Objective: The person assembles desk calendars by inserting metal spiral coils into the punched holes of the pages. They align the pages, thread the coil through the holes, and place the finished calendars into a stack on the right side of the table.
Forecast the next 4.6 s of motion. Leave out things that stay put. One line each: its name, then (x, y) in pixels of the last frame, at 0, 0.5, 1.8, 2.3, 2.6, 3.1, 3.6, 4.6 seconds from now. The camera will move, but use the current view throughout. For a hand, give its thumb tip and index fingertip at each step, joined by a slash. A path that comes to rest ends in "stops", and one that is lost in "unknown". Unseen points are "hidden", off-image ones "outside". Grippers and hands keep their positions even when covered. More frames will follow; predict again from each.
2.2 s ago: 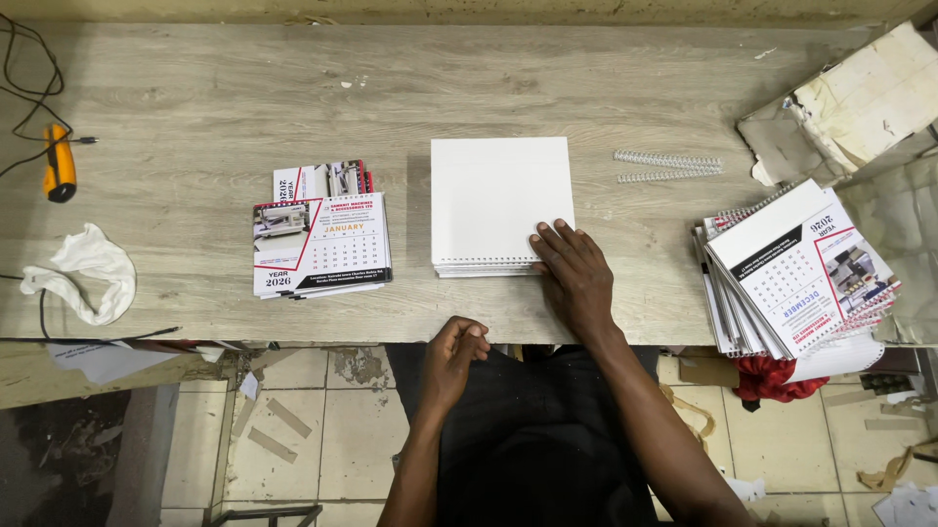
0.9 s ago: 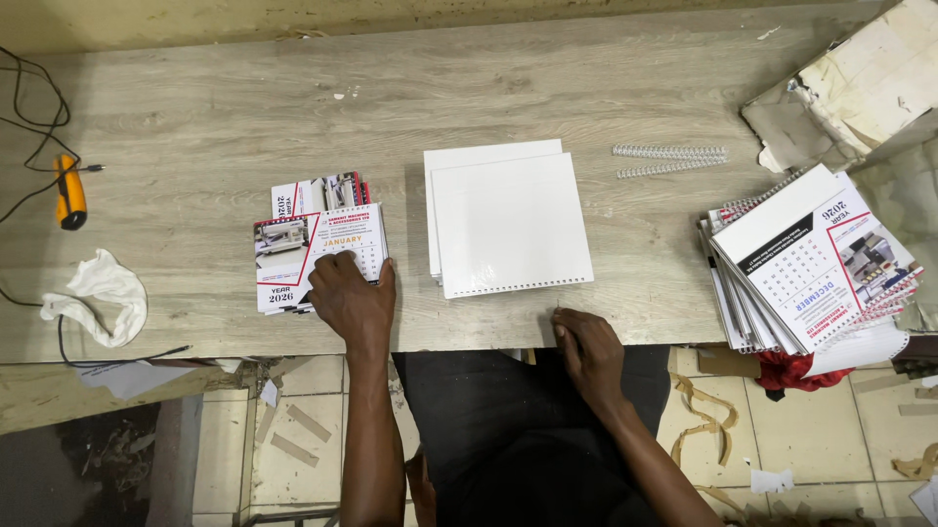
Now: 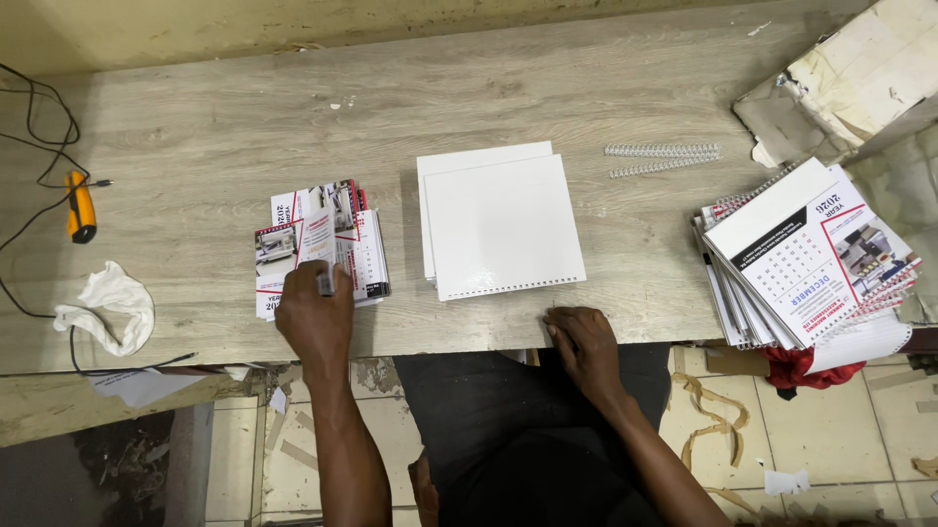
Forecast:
white punched calendar backing board: (503, 227) (503, 227) (503, 227) (486, 195) (530, 184) (524, 198) (516, 163) (510, 205)
set of printed calendar pages: (305, 261) (205, 339) (519, 239) (512, 252) (524, 230) (517, 224) (519, 238) (521, 269)
metal spiral coil: (664, 165) (664, 165) (664, 165) (664, 165) (664, 165) (664, 165) (664, 165) (640, 185)
left hand: (337, 271)/(325, 270) (158, 411)/(161, 394) (400, 294)/(415, 284) (464, 273)/(468, 262) (458, 248)/(458, 230) (472, 237)/(459, 212) (477, 259)/(466, 240) (431, 333)/(466, 342)
right hand: (548, 325)/(543, 319) (537, 345)/(530, 337) (581, 230)/(576, 215) (568, 243)/(582, 224) (590, 222)/(601, 196) (577, 243)/(579, 219) (575, 262)/(587, 226) (653, 179)/(652, 178)

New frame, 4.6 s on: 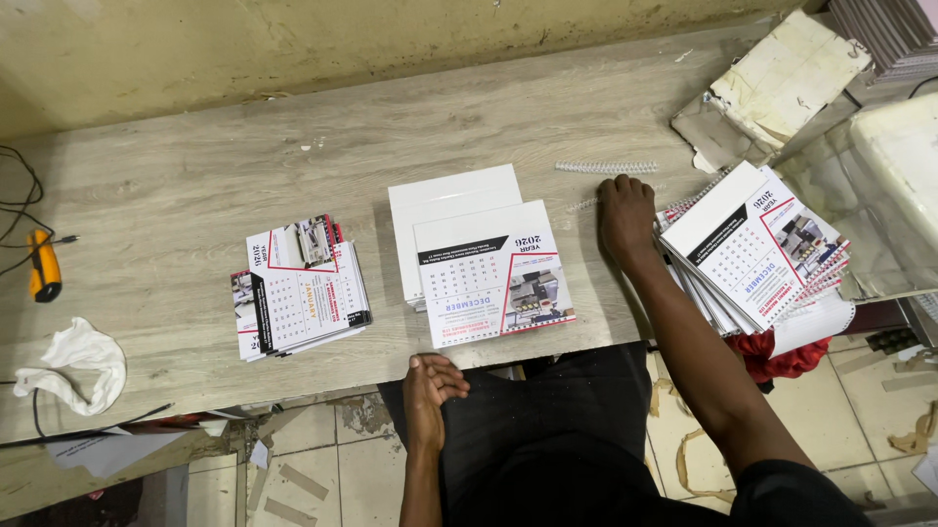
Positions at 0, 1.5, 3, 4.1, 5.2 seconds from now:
set of printed calendar pages: (495, 287) (495, 287) (487, 274) (491, 267) (489, 267)
metal spiral coil: (595, 201) (473, 358) (494, 318) (497, 312) (497, 310)
left hand: (413, 358)/(449, 364) (456, 387)/(477, 381) (444, 329)/(453, 331) (442, 320)/(452, 332) (437, 313)/(443, 333)
right hand: (606, 194)/(605, 193) (488, 364)/(480, 354) (469, 321)/(469, 342) (452, 322)/(454, 330) (465, 309)/(464, 334)

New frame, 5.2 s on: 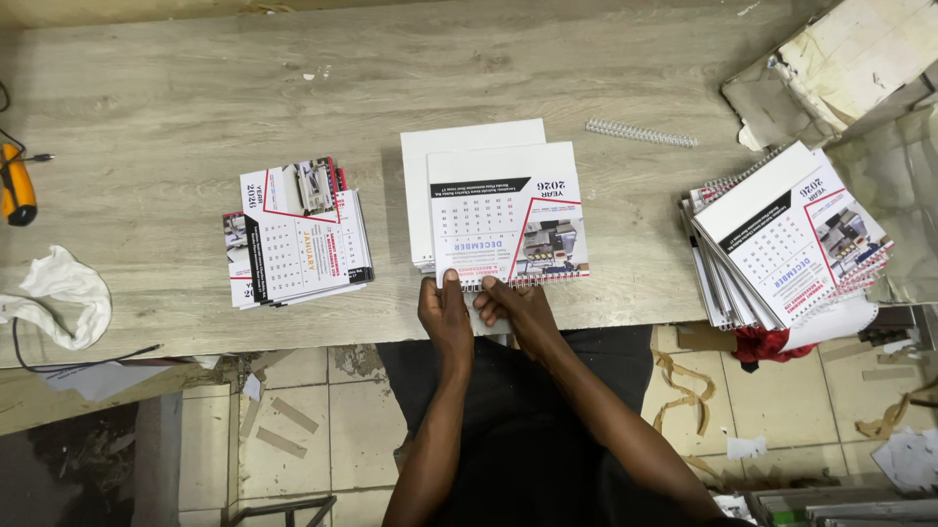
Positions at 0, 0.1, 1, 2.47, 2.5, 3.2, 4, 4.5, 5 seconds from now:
left hand: (448, 274)/(453, 295) (450, 273)/(455, 295) (486, 281)/(491, 295) (513, 273)/(517, 292) (514, 275)/(520, 293) (529, 270)/(526, 289) (536, 277)/(530, 293) (491, 279)/(498, 294) (485, 285)/(482, 295)
right hand: (480, 275)/(476, 300) (483, 276)/(476, 302) (501, 277)/(492, 294) (544, 270)/(534, 294) (544, 269)/(533, 295) (564, 265)/(556, 277) (554, 270)/(553, 286) (547, 272)/(542, 293) (545, 281)/(543, 292)

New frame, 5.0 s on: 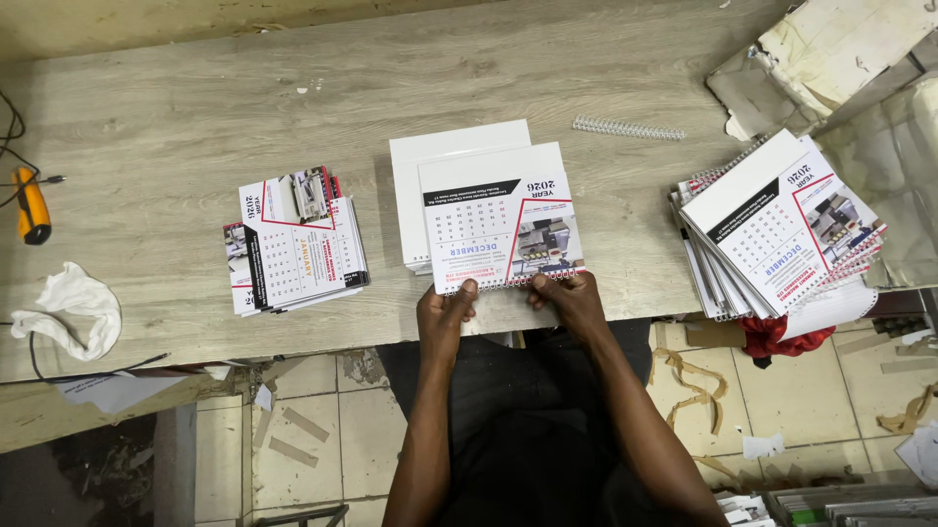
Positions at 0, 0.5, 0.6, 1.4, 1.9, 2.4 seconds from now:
white punched calendar backing board: (490, 168) (488, 171) (487, 171) (490, 174) (501, 173) (859, 224)
set of printed calendar pages: (503, 231) (498, 234) (497, 232) (500, 236) (528, 237) (872, 221)
metal spiral coil: (511, 283) (505, 288) (505, 288) (507, 289) (553, 291) outside
left hand: (472, 282)/(471, 292) (458, 283)/(468, 298) (458, 283)/(469, 300) (455, 281)/(470, 306) (496, 308)/(508, 339) (472, 308)/(491, 315)
right hand: (532, 276)/(531, 288) (537, 274)/(536, 293) (529, 274)/(526, 297) (540, 273)/(533, 292) (536, 283)/(528, 295) outside/(937, 204)

